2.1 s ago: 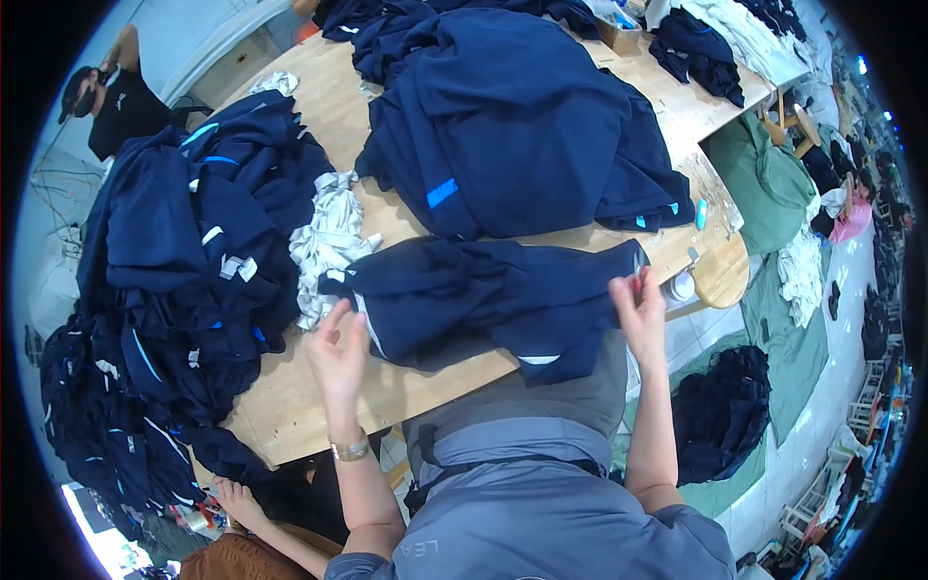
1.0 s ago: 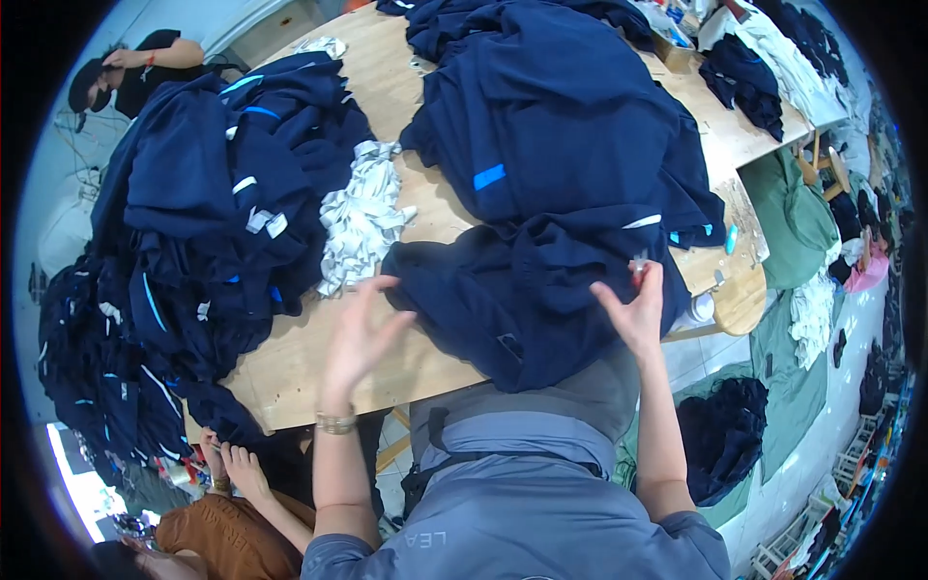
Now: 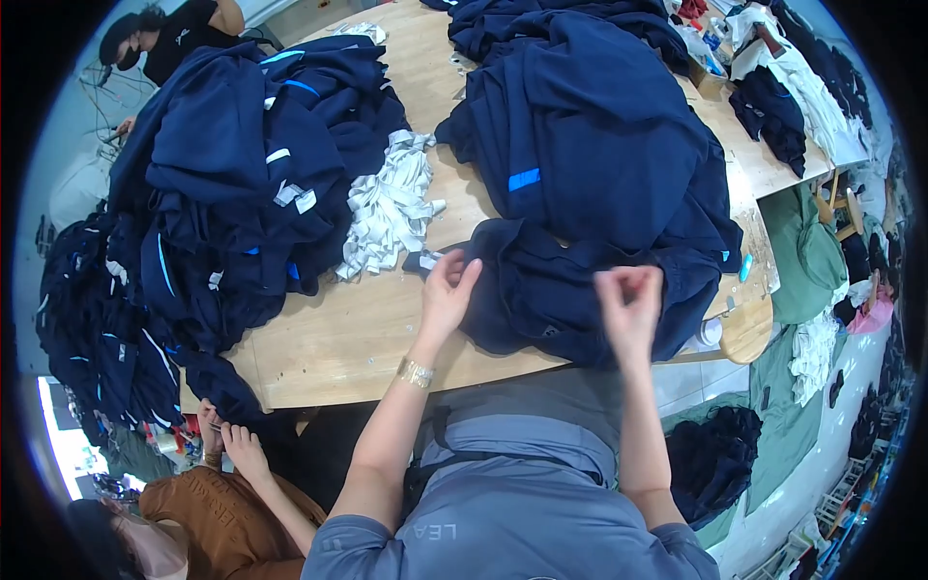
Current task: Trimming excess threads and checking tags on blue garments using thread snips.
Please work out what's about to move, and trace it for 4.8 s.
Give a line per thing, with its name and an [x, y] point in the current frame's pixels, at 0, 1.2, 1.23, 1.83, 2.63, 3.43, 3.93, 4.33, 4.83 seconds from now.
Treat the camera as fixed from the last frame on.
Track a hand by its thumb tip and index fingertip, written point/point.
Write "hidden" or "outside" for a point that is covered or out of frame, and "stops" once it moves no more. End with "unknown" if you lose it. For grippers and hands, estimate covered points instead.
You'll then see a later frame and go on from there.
navy garment with white trim: [573, 294] [582, 295] [578, 295] [595, 283] [599, 286] [598, 269] [573, 284] [584, 293] [576, 277]
red thread snips: [629, 287] [606, 267] [599, 272] [579, 299] [687, 233] [583, 296] [655, 273] [617, 319] [678, 337]
left hand: [472, 265]/[458, 258] [536, 282]/[536, 263] [535, 282]/[535, 263] [537, 289]/[545, 269] [549, 277]/[546, 281] [550, 252]/[537, 287] [504, 241]/[504, 263] [501, 252]/[486, 231] [348, 214]/[338, 209]
right hand: [603, 275]/[625, 279] [590, 273]/[611, 282] [584, 280]/[608, 291] [567, 307]/[599, 316] [656, 225]/[667, 241] [574, 310]/[601, 311] [629, 282]/[643, 294] [599, 333]/[617, 327] [655, 326]/[669, 342]

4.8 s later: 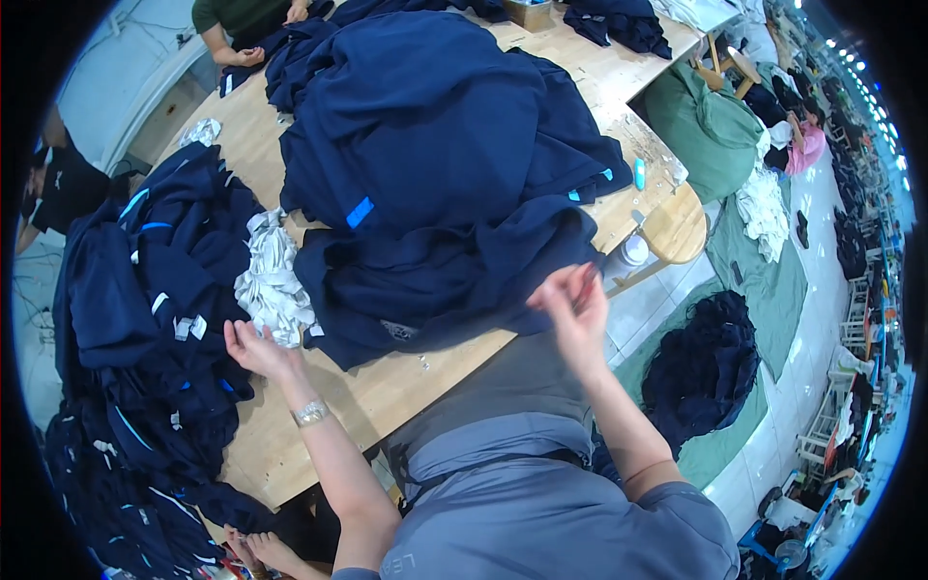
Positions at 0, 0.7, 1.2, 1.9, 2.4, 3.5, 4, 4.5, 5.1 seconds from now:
navy garment with white trim: [442, 283] [445, 283] [439, 290] [442, 285] [228, 240] [98, 297] stops
navy garment with blue trim: [435, 123] [435, 123] [435, 123] [435, 123] [435, 123] [426, 142] [331, 358] [338, 356] [460, 305]
red thread snips: [580, 287] [611, 270] [549, 259] [549, 262] [598, 246] [587, 275] [577, 262] [418, 343] [617, 249]
left hand: [239, 319]/[232, 317] [337, 267]/[336, 254] [392, 325]/[373, 298] [385, 306]/[362, 270] [86, 249]/[86, 236] [374, 307]/[354, 333] [248, 321]/[233, 301] [365, 371]/[337, 350] [380, 305]/[350, 268]
right hand: [549, 289]/[573, 297] [589, 258]/[600, 270] [518, 275]/[548, 255] [517, 279]/[542, 266] [568, 248]/[583, 239] [557, 271]/[575, 269] [541, 258]/[559, 258] [409, 371]/[415, 341] [593, 261]/[611, 259]

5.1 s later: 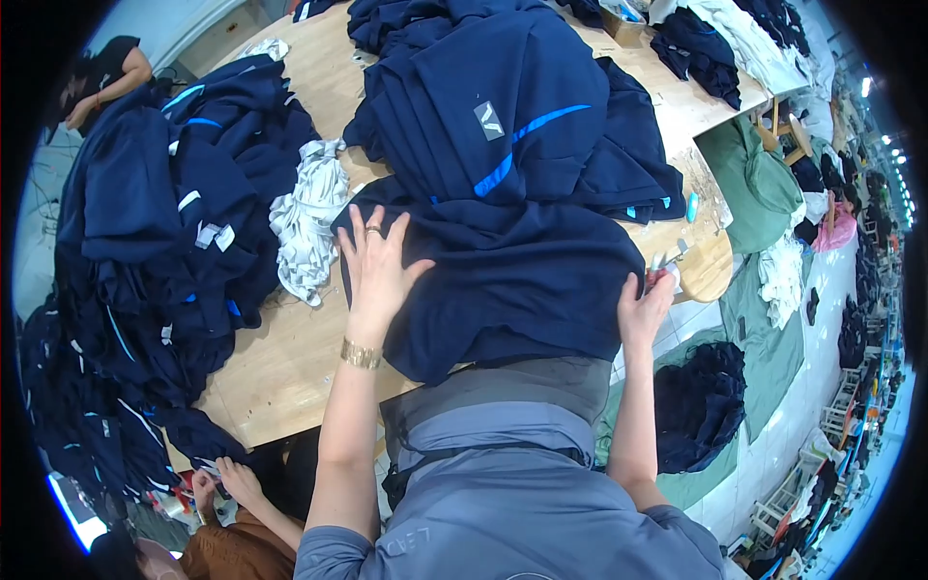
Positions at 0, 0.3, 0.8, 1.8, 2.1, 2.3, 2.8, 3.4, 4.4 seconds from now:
navy garment with blue trim: [500, 283] [490, 282] [485, 256] [488, 249] stops
red thread snips: [660, 270] [517, 307] [554, 290] [529, 246] [548, 243] [542, 243] [550, 243] [557, 251] [587, 264]
left hand: [422, 262]/[403, 217] [494, 350]/[506, 375] [448, 278]/[459, 277] [463, 263]/[470, 256] [451, 256]/[465, 252] [462, 262]/[467, 257] [472, 273]/[470, 265] [464, 268]/[472, 260] [458, 251]/[473, 241]
right hand: [635, 275]/[652, 278] [518, 335]/[525, 310] [509, 307]/[537, 300] [492, 268]/[517, 256] [502, 267]/[524, 256] [498, 268]/[523, 258] [503, 270]/[532, 262] [504, 273]/[539, 270] [536, 290]/[557, 288]

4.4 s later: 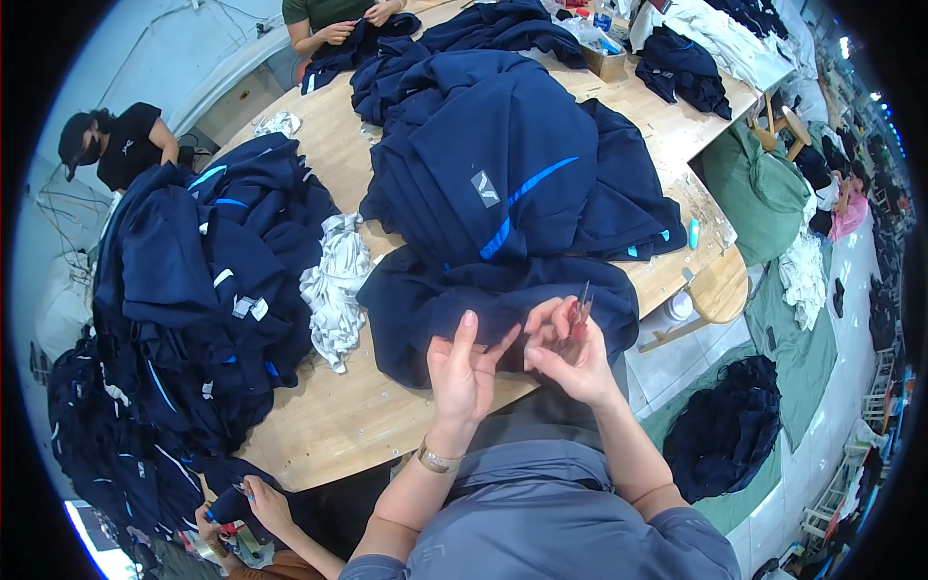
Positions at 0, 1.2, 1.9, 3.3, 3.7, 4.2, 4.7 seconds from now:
red thread snips: [580, 313] [517, 328] [541, 310] [540, 325] [559, 321] [562, 326] [530, 331]
left hand: [464, 314]/[477, 305] [470, 318]/[482, 323] [469, 320]/[488, 318] [508, 333]/[505, 330] [490, 322]/[497, 318] [487, 314]/[497, 309] [483, 317]/[495, 315]
right hand: [535, 343]/[555, 338] [511, 339]/[539, 335] [510, 329]/[515, 335] [520, 329]/[523, 328] [522, 328]/[522, 330] [533, 335]/[534, 329] [518, 343]/[544, 337]

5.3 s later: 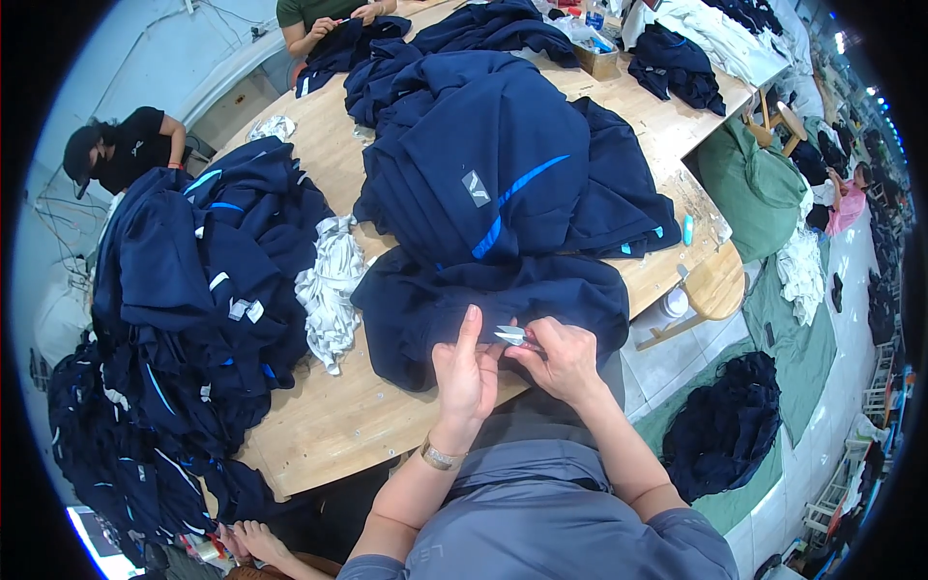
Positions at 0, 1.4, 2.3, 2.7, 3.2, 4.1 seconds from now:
red thread snips: [518, 336] [509, 333] [559, 313] [530, 315] [534, 325] [538, 318]
left hand: [468, 311]/[491, 317] [480, 323]/[488, 324] [476, 320]/[485, 326] [474, 324]/[483, 316] [459, 315]/[467, 302] [469, 324]/[471, 309]
right hand: [505, 353]/[534, 341] [500, 332]/[513, 322] [523, 329]/[524, 340] [508, 327]/[516, 338] [521, 343]/[534, 340] [517, 335]/[538, 333]

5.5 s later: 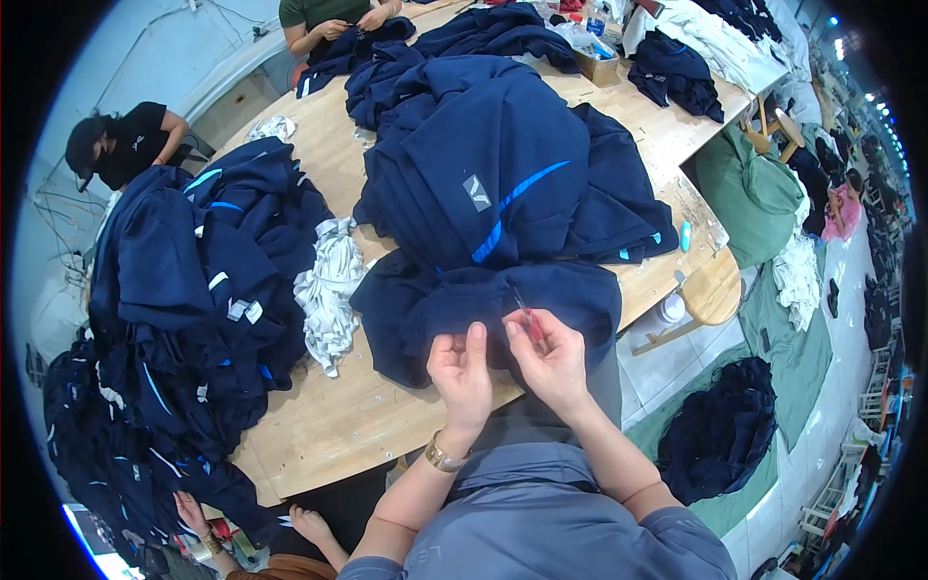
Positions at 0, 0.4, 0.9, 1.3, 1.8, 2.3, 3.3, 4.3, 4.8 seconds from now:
red thread snips: [529, 319] [532, 314] [530, 316] [519, 331] [519, 329] [519, 331] [535, 322] [505, 369] [530, 333]
left hand: [476, 328]/[477, 334] [484, 329]/[484, 333] [472, 326]/[473, 316] [450, 317]/[466, 316] [457, 322]/[466, 319] [469, 322]/[471, 334] [485, 326]/[481, 336] [464, 321]/[472, 313] [465, 320]/[473, 307]
right hand: [510, 328]/[512, 327] [512, 326]/[517, 325] [506, 323]/[515, 321] [504, 340]/[525, 335] [508, 341]/[530, 333] [506, 346]/[531, 332] [512, 326]/[518, 324] [498, 343]/[494, 326] [501, 325]/[505, 302]

